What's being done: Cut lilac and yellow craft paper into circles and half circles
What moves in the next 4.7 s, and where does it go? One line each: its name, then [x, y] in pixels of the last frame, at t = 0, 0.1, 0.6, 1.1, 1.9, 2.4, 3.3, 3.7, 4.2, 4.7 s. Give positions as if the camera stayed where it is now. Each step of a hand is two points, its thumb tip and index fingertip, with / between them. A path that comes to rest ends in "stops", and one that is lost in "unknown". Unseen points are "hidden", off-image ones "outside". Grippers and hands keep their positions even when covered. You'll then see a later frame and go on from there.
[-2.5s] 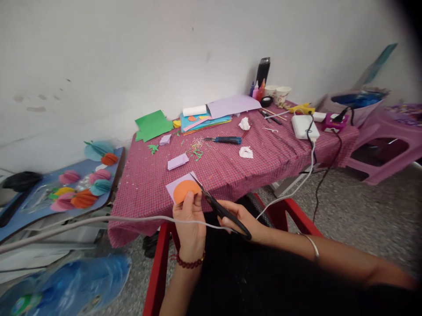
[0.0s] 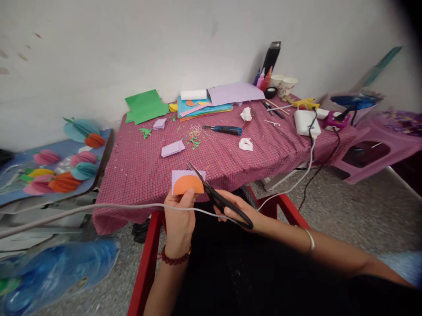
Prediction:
black scissors: [214, 195] [214, 195] [214, 195] [214, 195] [214, 193] [214, 192] [220, 188] [230, 184] [235, 184] [237, 185]
orange paper half circle: [188, 183] [188, 184] [187, 183] [188, 183] [187, 182] [186, 182] [187, 178] [195, 173] [199, 173] [201, 175]
lilac paper piece with center crease: [186, 174] [186, 174] [185, 174] [186, 174] [185, 171] [185, 171] [186, 167] [194, 161] [196, 161] [198, 162]
left hand: [195, 188]/[190, 184] [195, 187]/[190, 185] [195, 187]/[190, 184] [195, 187]/[190, 184] [196, 186]/[190, 184] [195, 185]/[188, 186] [194, 182]/[188, 178] [203, 178]/[195, 178] [207, 178]/[200, 173] [208, 181]/[202, 175]
right hand: [224, 212]/[208, 198] [225, 212]/[208, 198] [224, 212]/[207, 198] [223, 212]/[207, 197] [224, 211]/[208, 194] [226, 210]/[209, 195] [231, 206]/[219, 200] [244, 200]/[223, 185] [250, 199]/[228, 185] [254, 201]/[232, 188]

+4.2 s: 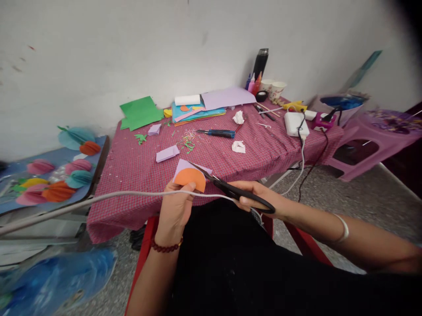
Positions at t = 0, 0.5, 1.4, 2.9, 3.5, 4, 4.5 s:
black scissors: [226, 187] [227, 188] [237, 187] [239, 196] stops
orange paper half circle: [191, 177] [192, 179] [200, 178] [215, 192] stops
lilac paper piece with center crease: [187, 166] [189, 167] [199, 165] [209, 182] stops
left hand: [198, 182]/[191, 178] [199, 184]/[194, 179] [204, 184]/[203, 179] [218, 201]/[218, 196] [218, 201]/[219, 195] [218, 202]/[219, 197] [217, 204]/[219, 199]
right hand: [239, 201]/[220, 188] [243, 203]/[223, 191] [252, 202]/[233, 190] [254, 210]/[231, 198] stops

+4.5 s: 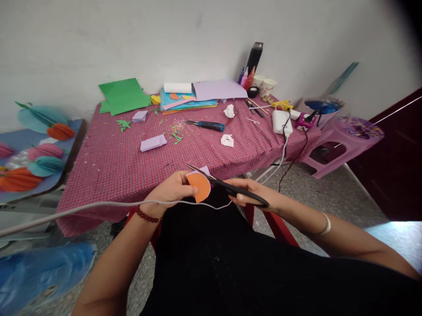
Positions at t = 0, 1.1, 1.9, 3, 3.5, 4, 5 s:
black scissors: [224, 185] [228, 188] [231, 189] [234, 190] [218, 148] [218, 138] [218, 138]
orange paper half circle: [200, 185] [201, 192] [202, 197] [202, 203] [190, 165] [182, 134] [175, 130]
lilac paper piece with center crease: [196, 174] [198, 179] [202, 185] [206, 191] [194, 159] [184, 130] [176, 127]
left hand: [201, 194]/[204, 190] [200, 201]/[206, 197] [199, 205]/[207, 201] [198, 211]/[206, 210] [193, 174]/[193, 171] [183, 139]/[183, 140] [176, 131]/[178, 134]
right hand: [237, 199]/[217, 189] [241, 202]/[222, 190] [247, 200]/[227, 189] [251, 203]/[229, 194] [224, 156]/[215, 145] [192, 125]/[190, 137] [177, 126]/[181, 131]

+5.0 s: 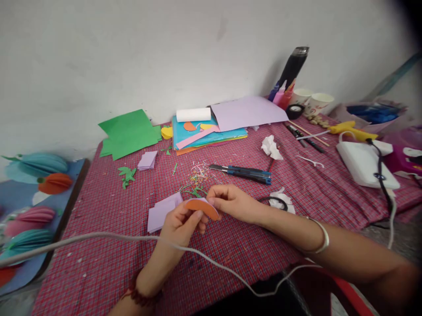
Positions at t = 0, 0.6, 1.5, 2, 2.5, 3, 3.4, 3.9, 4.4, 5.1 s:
orange paper half circle: [202, 208] [204, 202] [198, 191] [211, 219] [199, 237] [194, 232] [193, 238] [198, 236] [175, 211] [147, 170]
lilac paper piece with center crease: [202, 201] [204, 192] [208, 187] [211, 203] [210, 204] [200, 197] [206, 189] [207, 190] [217, 184] [217, 195]
left hand: [204, 210]/[206, 213] [192, 206]/[192, 203] [202, 188]/[205, 184] [207, 194]/[208, 186] [207, 200]/[208, 197] [198, 195]/[197, 195] [196, 195]/[199, 202] [205, 202]/[200, 209] [178, 192]/[181, 191] [148, 172]/[142, 162]
right hand: [206, 201]/[211, 207] [215, 189]/[213, 191] [216, 194]/[199, 184] [217, 196]/[218, 199] [214, 191]/[219, 193] [212, 189]/[215, 197] [213, 188]/[221, 192] [220, 194]/[214, 179] [217, 186]/[212, 182] [222, 188]/[217, 189]

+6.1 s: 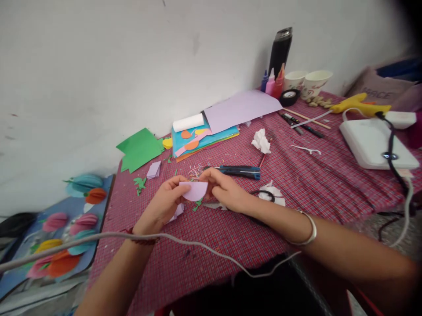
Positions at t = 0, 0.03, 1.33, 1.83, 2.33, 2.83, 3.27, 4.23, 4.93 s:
lilac paper piece with center crease: [194, 190] [192, 191] [202, 196] [200, 199] [202, 195] [187, 182] [184, 207] [190, 206] [185, 207]
folded lilac paper rectangle: [177, 211] [177, 211] [176, 207] [176, 208] [171, 195] [182, 197] [194, 212] [192, 211] [186, 212]
left hand: [193, 186]/[188, 187] [192, 187]/[187, 188] [170, 221]/[171, 213] [165, 215]/[170, 213] [162, 202]/[164, 202] [175, 204]/[174, 202] [181, 208]/[187, 206] [182, 207]/[186, 206] [176, 206]/[180, 208]
right hand: [213, 190]/[201, 184] [211, 189]/[201, 183] [202, 192]/[207, 194] [202, 194]/[206, 196] [200, 192]/[208, 192] [190, 181]/[194, 180] [189, 202]/[194, 207] [191, 190]/[189, 192] [191, 204]/[195, 206]

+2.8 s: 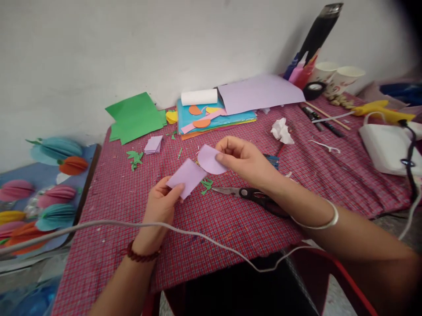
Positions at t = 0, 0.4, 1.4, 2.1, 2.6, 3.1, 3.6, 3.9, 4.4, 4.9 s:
lilac paper piece with center crease: [211, 160] [200, 188] [207, 188] [200, 189] [200, 196] [199, 181] [197, 176] [198, 174] [198, 175] [195, 176]
folded lilac paper rectangle: [187, 178] [198, 196] [197, 195] [190, 194] [191, 200] [193, 182] [194, 177] [195, 175] [194, 176] [188, 177]
left hand: [186, 184]/[183, 182] [192, 189]/[197, 188] [194, 188]/[198, 188] [187, 187]/[190, 189] [191, 191]/[192, 197] [201, 189]/[199, 185] [185, 180]/[192, 185] [191, 184]/[186, 189] [200, 186]/[197, 192] [197, 188]/[195, 192]
right hand: [216, 158]/[220, 158] [205, 183]/[211, 189] [209, 170]/[206, 172] [207, 185]/[211, 189] [205, 191]/[211, 196] [200, 188]/[204, 190] [205, 175]/[212, 181] [205, 174]/[212, 181] [206, 170]/[211, 181] [210, 164]/[207, 173]

